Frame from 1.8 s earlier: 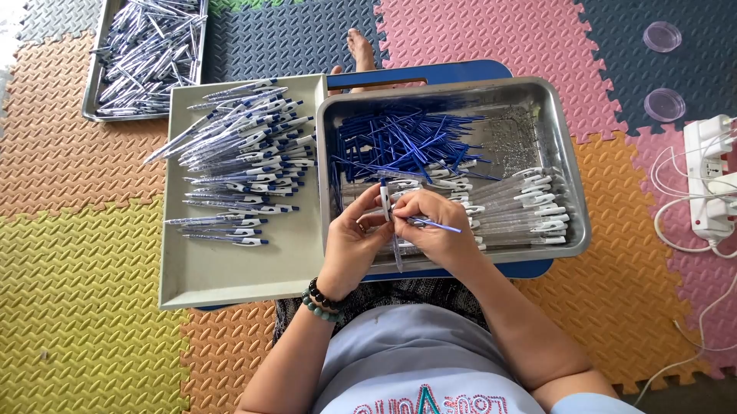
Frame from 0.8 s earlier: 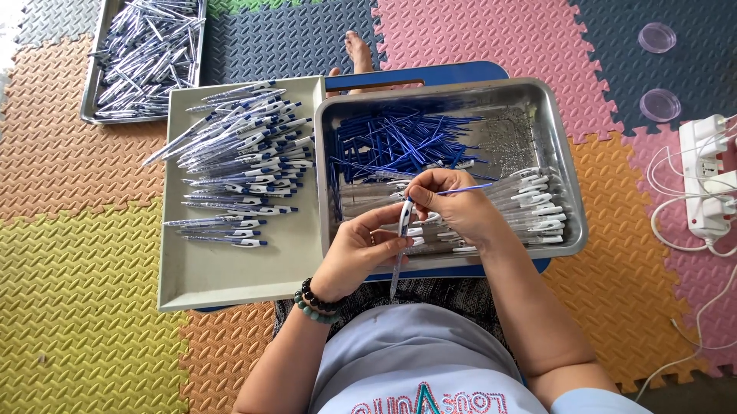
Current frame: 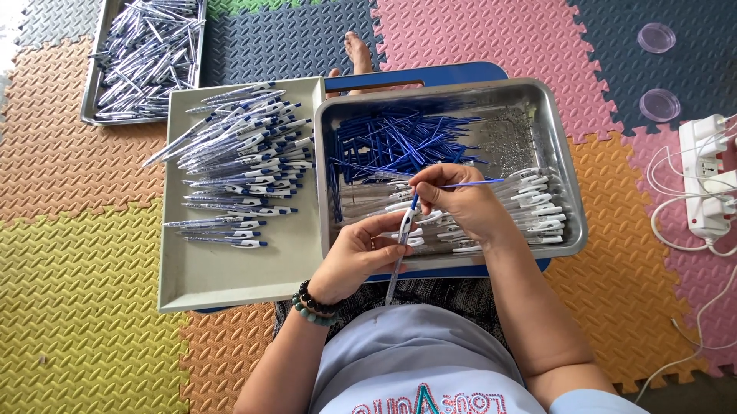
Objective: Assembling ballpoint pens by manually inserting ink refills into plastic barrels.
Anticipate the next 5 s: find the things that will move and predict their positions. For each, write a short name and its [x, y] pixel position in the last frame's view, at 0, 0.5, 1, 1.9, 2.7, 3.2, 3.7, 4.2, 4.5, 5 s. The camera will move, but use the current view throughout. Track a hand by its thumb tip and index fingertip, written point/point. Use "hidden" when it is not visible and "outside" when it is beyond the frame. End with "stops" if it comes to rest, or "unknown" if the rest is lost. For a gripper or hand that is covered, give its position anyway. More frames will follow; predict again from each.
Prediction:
thin blue plastic rod: [472, 184] [474, 189] [476, 190] [457, 195] [475, 183] [498, 169] [458, 197] [464, 186] [466, 184] [491, 178]
clear pen with white clip: [400, 253] [396, 254] [393, 256] [381, 249] [371, 255] [365, 253] [362, 232] [364, 193] [360, 191] [358, 192]
thin ink refill: hidden hidden hidden hidden [408, 207] [433, 176] hidden hidden hidden hidden
left hand: [406, 251]/[407, 216] [403, 252]/[405, 217] [399, 254]/[405, 219] [386, 228]/[394, 200] [383, 232]/[392, 201] [376, 229]/[381, 199] [375, 201]/[394, 198] [374, 201]/[377, 183] [366, 196]/[373, 182] [363, 194]/[372, 186]
right hand: [416, 186]/[412, 180] [416, 192]/[414, 183] [421, 186]/[417, 174] [398, 195]/[396, 209] [421, 179]/[420, 188] [451, 153]/[448, 160] [398, 202]/[396, 206] [409, 187]/[406, 196] [410, 187]/[408, 195] [435, 173]/[440, 184]

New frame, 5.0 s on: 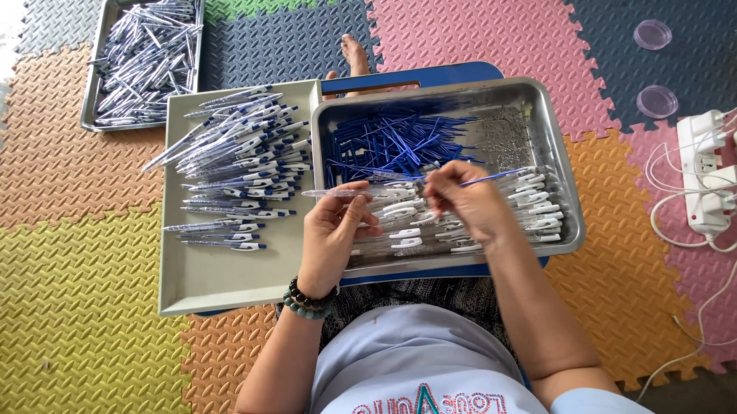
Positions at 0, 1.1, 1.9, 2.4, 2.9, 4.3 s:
thin blue plastic rod: [487, 177] [516, 137] [525, 133] [481, 132] [443, 132] [442, 214]
clear pen with white clip: [355, 193] [348, 228] [348, 228] [348, 228] [348, 228] hidden
clear pen with white clip: [223, 244] [223, 244] [244, 245] [245, 243] [247, 241] [388, 228]
left hand: [360, 195]/[368, 187] [303, 215]/[310, 209] [247, 237]/[248, 224] [251, 227]/[251, 224] [246, 224]/[249, 220] [388, 223]/[388, 192]
right hand: [431, 173]/[437, 184] [476, 159]/[491, 147] [494, 150]/[494, 154] [444, 174]/[443, 174] [428, 166]/[430, 165] [397, 218]/[409, 211]

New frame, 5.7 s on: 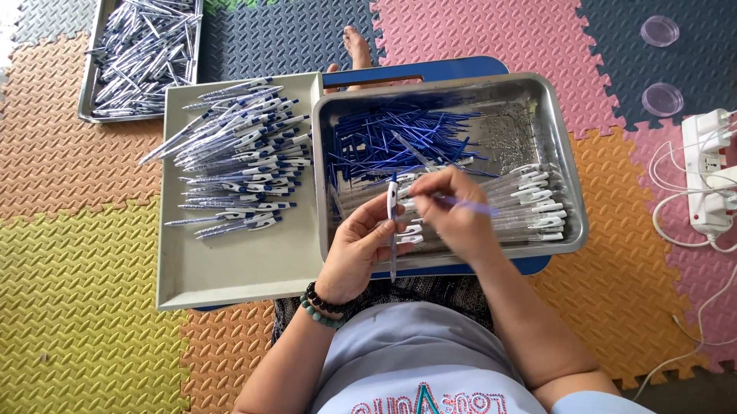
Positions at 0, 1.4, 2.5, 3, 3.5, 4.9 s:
thin blue plastic rod: [466, 205] [477, 177] [457, 145] [448, 185] [470, 176] [457, 197]
clear pen with white clip: [393, 228] [401, 244] [391, 251] [380, 242] [368, 270] [383, 226]
blue pen plunger: [393, 178] [421, 188] hidden hidden hidden hidden
left hand: [394, 222]/[392, 193] [404, 239]/[409, 213] [388, 232]/[388, 199] [380, 224]/[386, 210] [379, 232]/[388, 223] [393, 210]/[402, 224]
right hand: [413, 196]/[419, 192] [427, 176]/[417, 174] [416, 135]/[410, 134] [396, 197]/[390, 204] [418, 175]/[415, 184] [394, 212]/[397, 208]

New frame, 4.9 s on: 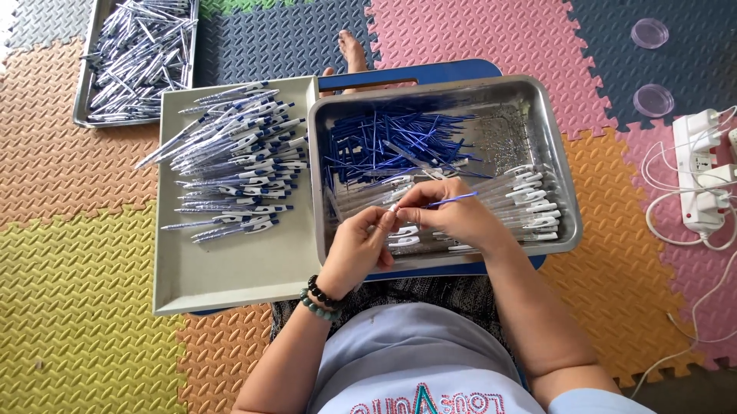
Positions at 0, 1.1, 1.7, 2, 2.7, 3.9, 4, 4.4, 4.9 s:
thin blue plastic rod: [453, 199] [476, 176] [530, 188] [521, 150] [511, 152] [430, 213] [430, 213] [430, 215] [441, 207]
clear pen with white clip: [236, 231] [242, 226] [248, 232] [257, 240] [261, 239] [383, 221] stops
clear pen with white clip: [228, 229] hidden hidden [253, 230] stops
clear empty pen barrel: [416, 162] [425, 164] [492, 186] hidden hidden hidden hidden hidden hidden
left hand: [390, 212]/[399, 226] [240, 227]/[247, 213] [244, 229]/[246, 227] [258, 237]/[254, 225] [265, 239]/[261, 235] [388, 224]/[377, 196] stops
right hand: [391, 214]/[394, 210] [449, 181]/[446, 176] [511, 191]/[507, 174] [486, 175]/[493, 172] [478, 173]/[487, 172] [388, 214]/[398, 209] [387, 214]/[397, 210] [388, 213]/[399, 211] [397, 208]/[410, 205]

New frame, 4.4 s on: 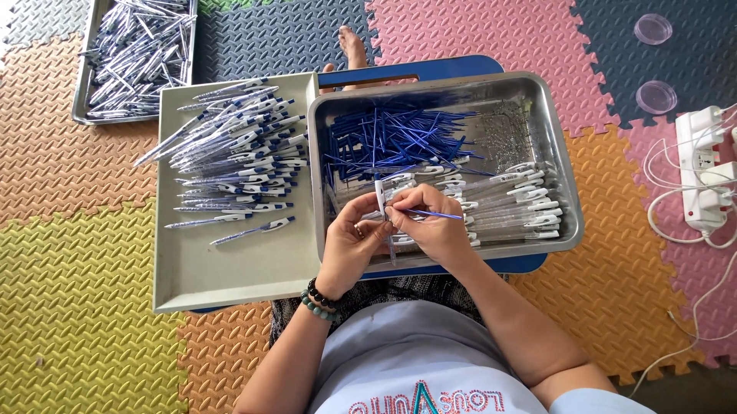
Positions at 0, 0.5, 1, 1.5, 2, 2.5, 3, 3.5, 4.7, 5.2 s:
thin blue plastic rod: [431, 213] [442, 205] [450, 183] [450, 183] [457, 181] [460, 176] [458, 179] [459, 176] [444, 170] [461, 149]
clear pen with white clip: [386, 221] [386, 224] [397, 233] [397, 237] stops
left hand: [392, 222]/[380, 195] [391, 225]/[381, 198] [402, 238]/[398, 208] stops
right hand: [388, 211]/[399, 209] [398, 206]/[411, 203] [396, 180]/[401, 189] [403, 177]/[398, 183] [408, 173]/[396, 179] [403, 171]/[399, 176] [403, 178]/[398, 179] [412, 165]/[399, 176] [395, 177]/[398, 178] [410, 154]/[404, 155]

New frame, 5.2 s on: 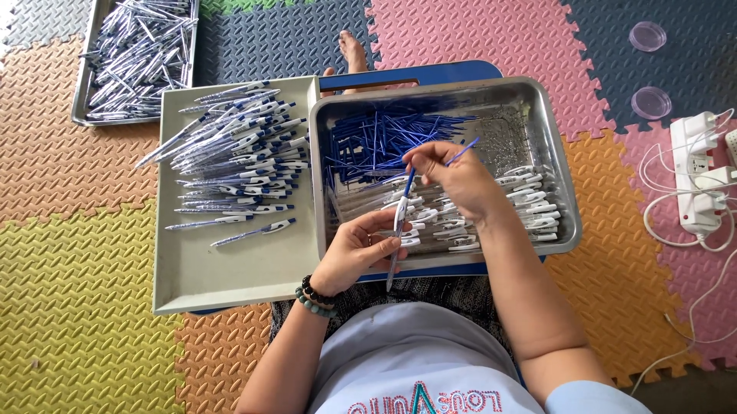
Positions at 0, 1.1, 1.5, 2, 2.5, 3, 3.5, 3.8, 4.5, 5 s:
thin blue plastic rod: [462, 152] [481, 157] [461, 168] [429, 190] [549, 129] [507, 117] [500, 149] [469, 171] [439, 213] [437, 213]
clear pen with white clip: [395, 243] [373, 252] [371, 234] [371, 218] hidden hidden hidden hidden hidden hidden
clear pen with white clip: [253, 232] [253, 232] [253, 232] [253, 232] [253, 232] [256, 231] [261, 224] [361, 215] [390, 223] [390, 224]
thin ink refill: hidden [416, 185] [403, 193] hidden hidden hidden hidden hidden hidden hidden
left hand: [401, 243]/[403, 214] [380, 238]/[392, 232] [386, 221]/[386, 223] [379, 211]/[387, 218] [393, 228]/[410, 214] [251, 230]/[256, 218] [265, 225]/[264, 217] [363, 220]/[357, 191] [393, 222]/[385, 190] [395, 223]/[385, 191]
right hand: [411, 156]/[405, 157] [434, 154]/[434, 151] [416, 162]/[417, 157] [381, 207]/[378, 200] [508, 129]/[517, 123] [507, 145]/[497, 141] [461, 161]/[459, 161] [422, 185]/[426, 178] [391, 218]/[399, 209] [391, 218]/[397, 210]

